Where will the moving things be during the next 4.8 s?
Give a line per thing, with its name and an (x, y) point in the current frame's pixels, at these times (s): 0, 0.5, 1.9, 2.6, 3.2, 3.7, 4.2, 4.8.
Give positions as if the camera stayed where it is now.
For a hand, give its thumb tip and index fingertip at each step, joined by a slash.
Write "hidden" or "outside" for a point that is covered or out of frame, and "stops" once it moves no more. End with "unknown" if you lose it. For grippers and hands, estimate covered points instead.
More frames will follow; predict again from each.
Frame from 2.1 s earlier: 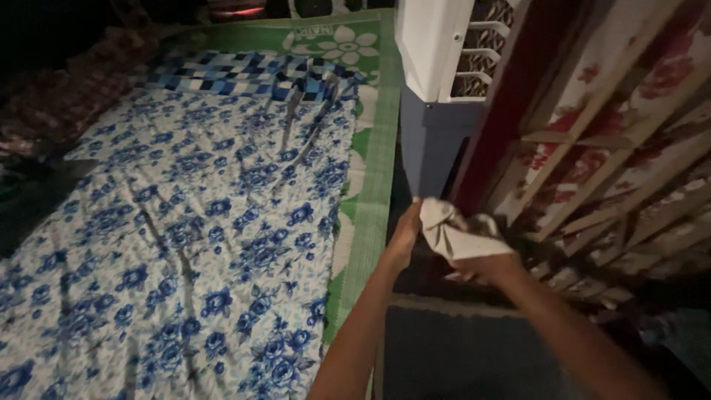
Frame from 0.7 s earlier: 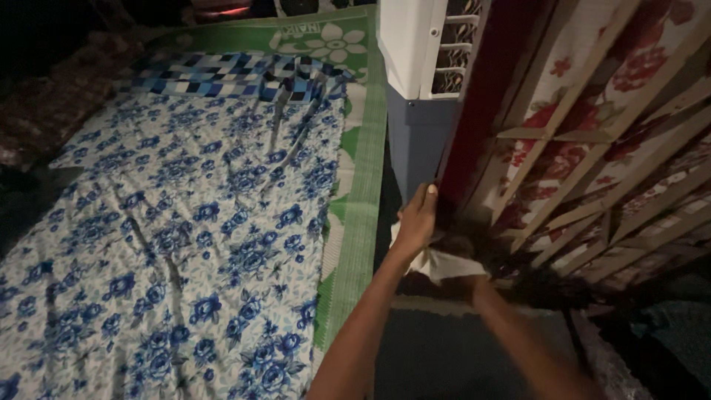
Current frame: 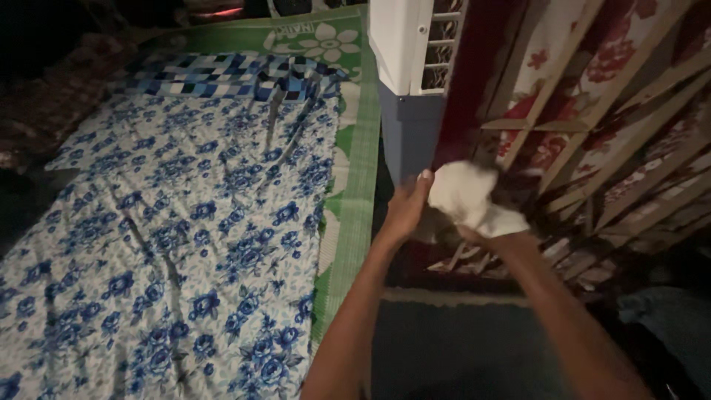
white cleaning cloth: (472, 200) (478, 194) (500, 214) (500, 257) (545, 199) (535, 239) (617, 167) (597, 229)
left hand: (426, 178)/(422, 179) (425, 176)/(414, 177) (426, 175)/(412, 171) (430, 175)/(415, 172) (426, 175)/(415, 170) (429, 171)/(410, 169) (426, 172)/(413, 168) (424, 175)/(413, 174)
right hand: (431, 256)/(429, 234) (435, 229)/(437, 212) (483, 202)/(497, 191) (513, 235)/(516, 238) (519, 189)/(516, 192) (521, 240)/(532, 225) (576, 172)/(604, 170) (563, 227)/(571, 226)

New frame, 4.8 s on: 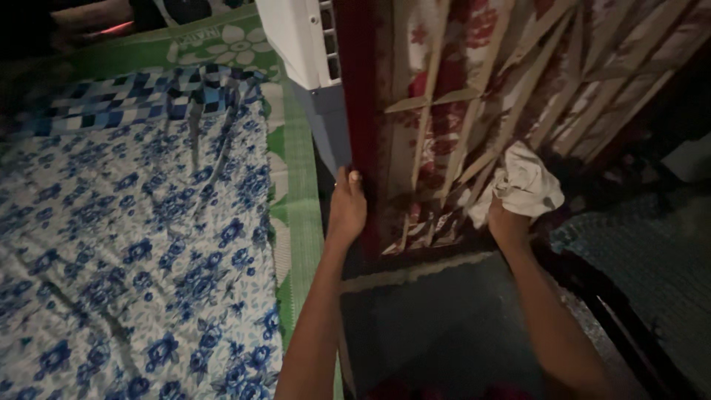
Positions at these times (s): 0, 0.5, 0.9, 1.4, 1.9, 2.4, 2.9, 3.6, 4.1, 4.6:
white cleaning cloth: (522, 186) (591, 127) (536, 172) (547, 202) (614, 135) (565, 184) (535, 222) (536, 219) (517, 211) (503, 198)
right hand: (494, 190)/(500, 188) (561, 114)/(553, 123) (502, 153)/(519, 149) (521, 187)/(535, 181) (553, 119)/(571, 114) (524, 173)/(544, 158) (525, 203)/(543, 188) (517, 215)/(537, 193) (530, 203)/(552, 189) (494, 208)/(525, 194)

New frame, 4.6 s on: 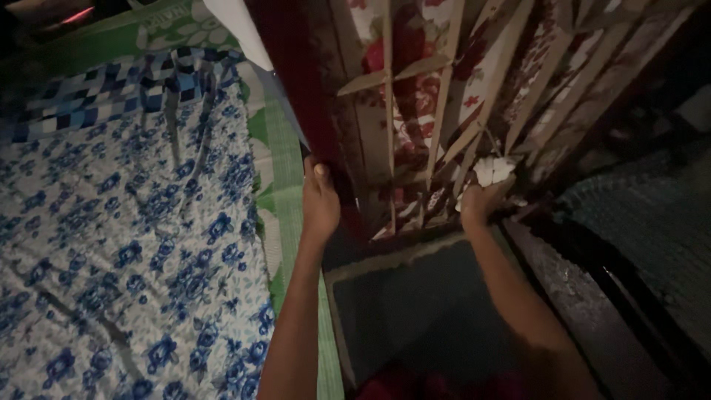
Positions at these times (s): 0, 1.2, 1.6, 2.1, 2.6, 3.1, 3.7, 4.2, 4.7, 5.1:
white cleaning cloth: (490, 174) (466, 176) (465, 189) (456, 183) (464, 197) (418, 239) (401, 210) (395, 242) (377, 189) (366, 219)
left hand: (320, 163)/(323, 155) (326, 165)/(310, 158) (325, 169)/(312, 159) (321, 168)/(306, 159) (326, 170)/(311, 159) (328, 170)/(315, 163) (328, 169)/(316, 163) (329, 172)/(316, 163) (320, 170)/(323, 164) (324, 168)/(315, 161)
right hand: (482, 186)/(513, 168) (471, 168)/(505, 149) (458, 190)/(469, 173) (468, 159)/(479, 138) (461, 202)/(492, 186) (418, 219)/(427, 212) (400, 204)/(419, 191) (391, 241)/(395, 235) (366, 216)/(383, 193) (371, 236)/(367, 214)

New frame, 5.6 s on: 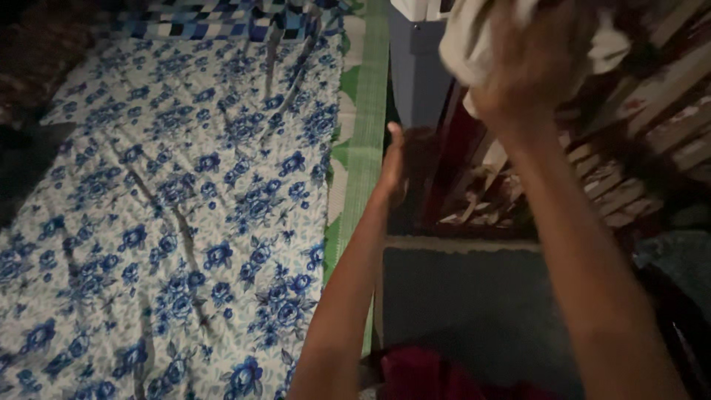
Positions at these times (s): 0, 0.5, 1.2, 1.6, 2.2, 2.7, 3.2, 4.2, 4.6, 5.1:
white cleaning cloth: (511, 39) (444, 211) (518, 231) (593, 232) (549, 250) (563, 255) (527, 263) (475, 252) (473, 259) (470, 264)
left hand: (394, 123)/(432, 129) (455, 129)/(438, 106) (463, 128)/(438, 101) (463, 126)/(428, 99) (464, 128)/(443, 100) (443, 151)/(424, 130) (385, 216)/(384, 214) (397, 321)/(395, 291) (418, 339)/(413, 302) (413, 297)/(409, 266)
right hand: (467, 103)/(492, 77) (420, 229)/(420, 210) (509, 234)/(514, 214) (593, 232)/(615, 220) (561, 228)/(579, 226) (583, 228)/(601, 228) (535, 244)/(551, 231) (491, 228)/(509, 222) (486, 232)/(507, 211) (466, 246)/(481, 233)

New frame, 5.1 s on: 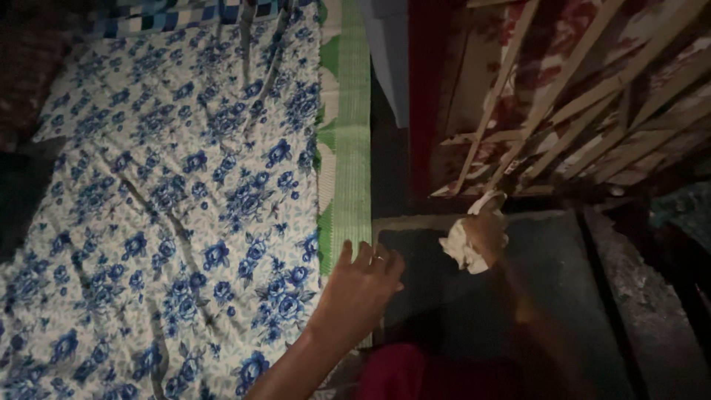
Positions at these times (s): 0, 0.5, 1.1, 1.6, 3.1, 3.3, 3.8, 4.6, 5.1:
white cleaning cloth: (470, 237) (460, 233) (464, 235) (437, 237) (468, 159) (456, 171) (458, 153) (537, 156) (486, 197)
left hand: (397, 288)/(391, 255) (395, 311)/(389, 272) (406, 326)/(396, 283) (410, 335)/(401, 289) (419, 356)/(411, 310) (420, 357)/(412, 308) (418, 360)/(410, 311) (420, 364)/(419, 321) (421, 361)/(421, 320)
right hand: (464, 219)/(480, 204) (461, 211)/(475, 210) (459, 223)/(471, 210) (439, 216)/(448, 212) (445, 157)/(454, 143) (437, 188)/(442, 174) (453, 171)/(459, 158) (508, 169)/(523, 151) (477, 197)/(474, 187)

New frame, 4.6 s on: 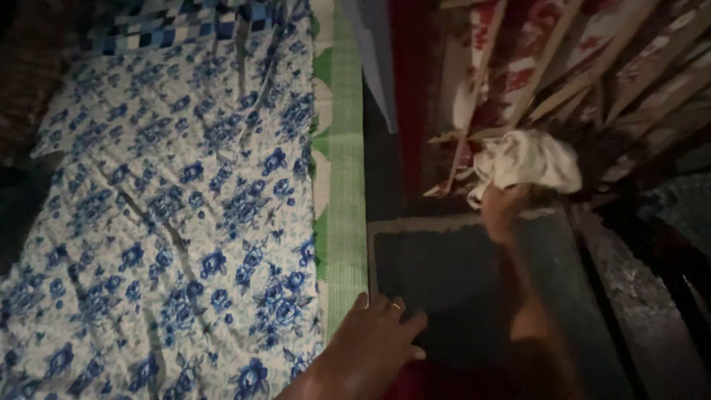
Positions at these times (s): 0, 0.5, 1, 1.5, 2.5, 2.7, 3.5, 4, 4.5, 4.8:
white cleaning cloth: (524, 163) (479, 204) (489, 158) (472, 204) (529, 174) (554, 122) (552, 178) (561, 118) (519, 167) (553, 214)
left hand: (419, 364)/(417, 323) (420, 362)/(419, 323) (421, 363)/(421, 322) (422, 366)/(417, 318) (441, 338)/(441, 298) (442, 339)/(440, 300) (437, 344)/(435, 303) (435, 349)/(435, 308) (439, 355)/(438, 313) (442, 357)/(440, 314)
right hand: (498, 177)/(510, 159) (470, 205)/(467, 196) (482, 181)/(487, 185) (477, 212)/(475, 204) (507, 190)/(516, 170) (527, 160)/(546, 139) (529, 163)/(546, 148) (532, 118)/(550, 102) (506, 184)/(514, 189) (536, 207)/(553, 202)

